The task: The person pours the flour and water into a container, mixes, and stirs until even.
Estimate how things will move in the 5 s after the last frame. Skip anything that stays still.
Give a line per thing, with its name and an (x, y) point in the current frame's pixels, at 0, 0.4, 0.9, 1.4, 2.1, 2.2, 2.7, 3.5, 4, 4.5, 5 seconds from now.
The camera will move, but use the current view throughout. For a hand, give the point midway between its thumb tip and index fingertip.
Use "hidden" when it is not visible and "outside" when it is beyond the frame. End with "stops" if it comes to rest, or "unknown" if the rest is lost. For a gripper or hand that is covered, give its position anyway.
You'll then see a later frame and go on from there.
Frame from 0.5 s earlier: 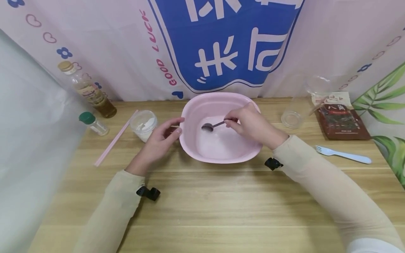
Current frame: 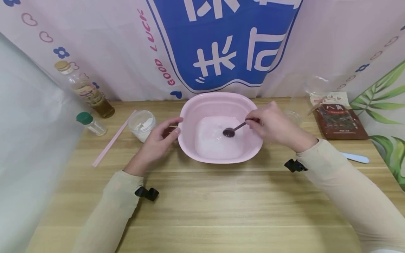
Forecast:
dark brown spoon: (238, 127) (228, 124) (239, 130) (239, 117) (240, 128) (236, 129) (240, 119) (228, 123) (246, 120) (227, 131) (239, 125)
right hand: (239, 124) (230, 124) (240, 129) (236, 118) (240, 129) (237, 130) (241, 121) (233, 126) (247, 118) (233, 131) (242, 126)

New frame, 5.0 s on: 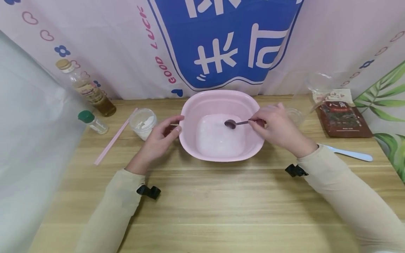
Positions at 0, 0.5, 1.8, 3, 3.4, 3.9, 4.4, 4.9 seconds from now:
dark brown spoon: (240, 123) (233, 132) (231, 121) (228, 119) (224, 123) (231, 136) (229, 124) (214, 129)
right hand: (243, 124) (239, 131) (234, 124) (230, 122) (226, 126) (236, 133) (232, 125) (220, 130)

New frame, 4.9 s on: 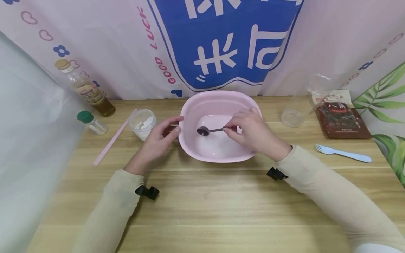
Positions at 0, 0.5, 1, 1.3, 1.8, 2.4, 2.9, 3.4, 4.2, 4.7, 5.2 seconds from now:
dark brown spoon: (214, 130) (223, 128) (220, 129) (236, 123) (230, 135) (236, 133) (230, 138) (239, 127) (231, 134) (229, 128) (215, 135)
right hand: (219, 131) (226, 128) (225, 130) (239, 125) (236, 133) (242, 130) (236, 134) (247, 125) (238, 129) (235, 126) (221, 134)

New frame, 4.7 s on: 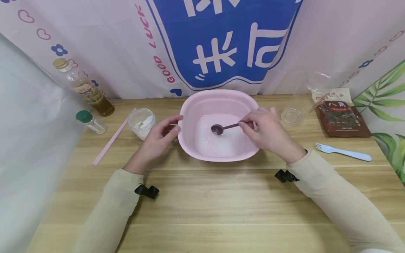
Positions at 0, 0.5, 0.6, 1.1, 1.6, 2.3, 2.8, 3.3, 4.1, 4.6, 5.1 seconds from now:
dark brown spoon: (228, 127) (215, 135) (218, 132) (228, 126) (227, 129) (230, 128) (229, 130) (235, 129) (235, 123) (232, 127) (240, 142)
right hand: (234, 126) (221, 133) (224, 131) (234, 125) (234, 127) (237, 126) (236, 128) (241, 128) (238, 124) (236, 129) (245, 139)

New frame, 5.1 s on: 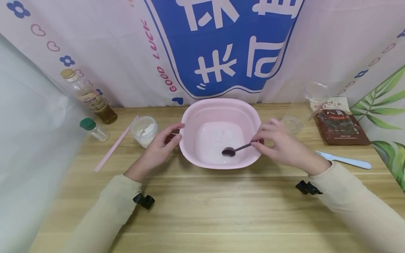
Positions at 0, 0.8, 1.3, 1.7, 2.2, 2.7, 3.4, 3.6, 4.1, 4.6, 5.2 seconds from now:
dark brown spoon: (240, 148) (234, 135) (224, 142) (226, 142) (229, 141) (231, 146) (240, 148) (240, 142) (228, 151) (228, 143) (234, 134)
right hand: (246, 146) (238, 137) (231, 142) (232, 142) (236, 140) (238, 143) (247, 144) (247, 140) (236, 147) (236, 140) (242, 132)

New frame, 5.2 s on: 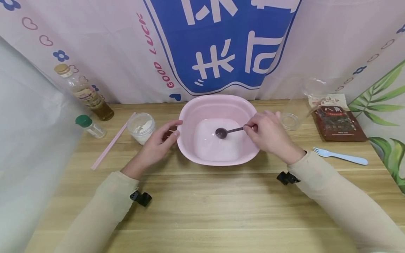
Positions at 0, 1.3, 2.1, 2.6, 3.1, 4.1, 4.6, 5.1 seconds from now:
dark brown spoon: (232, 131) (223, 136) (238, 129) (224, 138) (236, 127) (225, 131) (242, 125) (228, 143)
right hand: (240, 129) (232, 133) (244, 129) (232, 136) (245, 126) (233, 129) (246, 125) (236, 140)

